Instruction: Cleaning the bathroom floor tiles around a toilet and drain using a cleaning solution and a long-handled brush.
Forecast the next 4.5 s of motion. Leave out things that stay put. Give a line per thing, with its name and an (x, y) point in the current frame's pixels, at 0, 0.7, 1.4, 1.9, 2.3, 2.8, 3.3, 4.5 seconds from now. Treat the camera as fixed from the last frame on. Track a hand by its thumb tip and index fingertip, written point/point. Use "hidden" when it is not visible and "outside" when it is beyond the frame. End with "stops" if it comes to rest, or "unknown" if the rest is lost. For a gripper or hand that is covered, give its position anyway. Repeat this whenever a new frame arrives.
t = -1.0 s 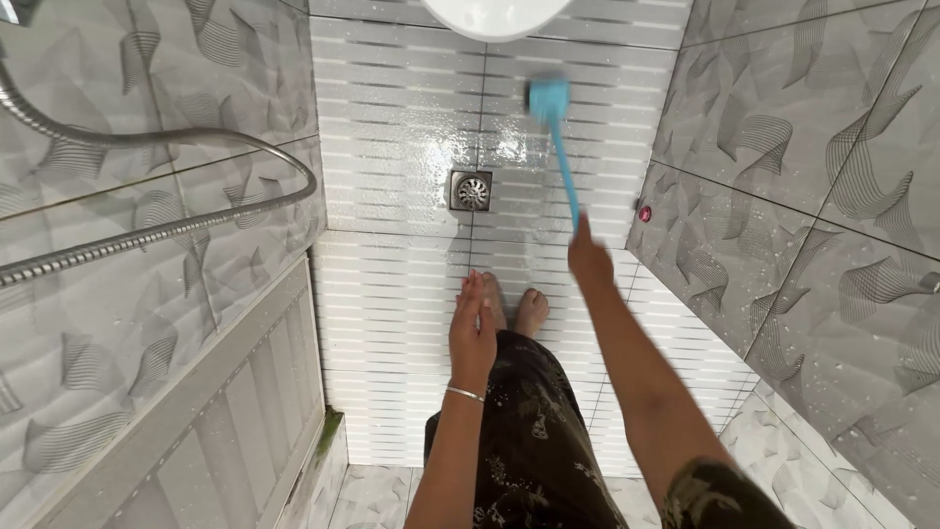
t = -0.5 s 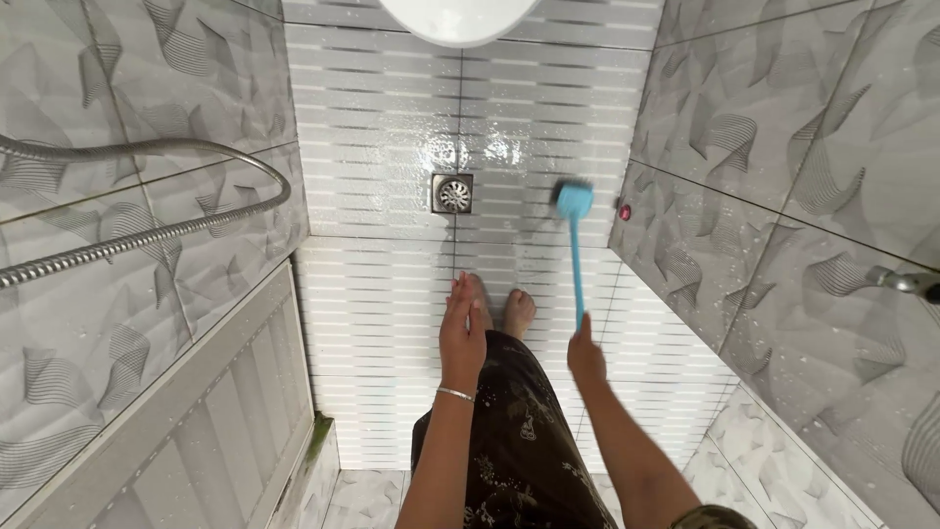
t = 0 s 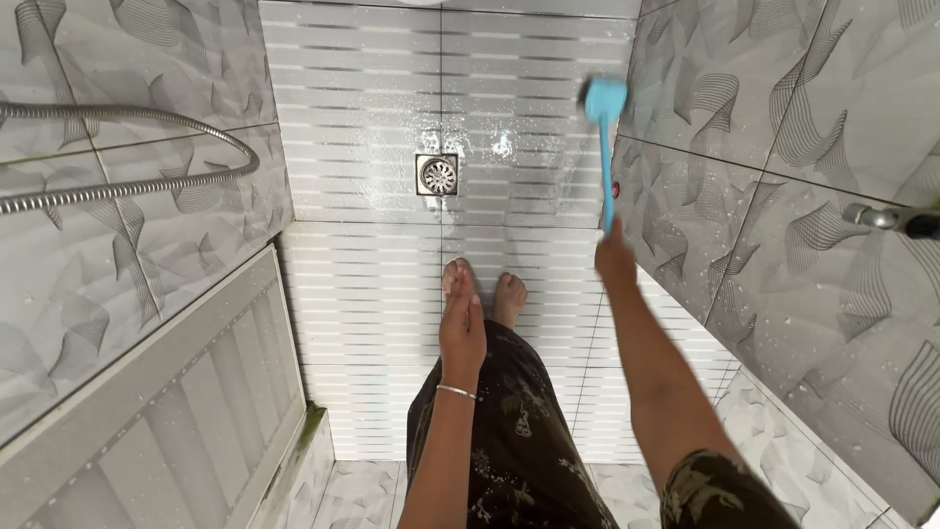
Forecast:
blue long-handled scrub brush: (605, 147) (589, 239) (495, 270) (443, 244) (448, 274) (473, 296) (346, 254) (302, 277)
left hand: (474, 296)/(468, 269) (474, 355)/(468, 329) (445, 389)/(436, 364) (429, 401)/(419, 378) (434, 406)/(421, 386) (427, 425)/(413, 408) (432, 434)/(420, 420) (414, 439)/(400, 428)
right hand: (603, 238)/(619, 212) (592, 319)/(607, 297) (532, 349)/(536, 319) (497, 312)/(494, 282) (514, 333)/(505, 305) (541, 352)/(531, 323) (421, 277)/(405, 256) (362, 283)/(355, 262)

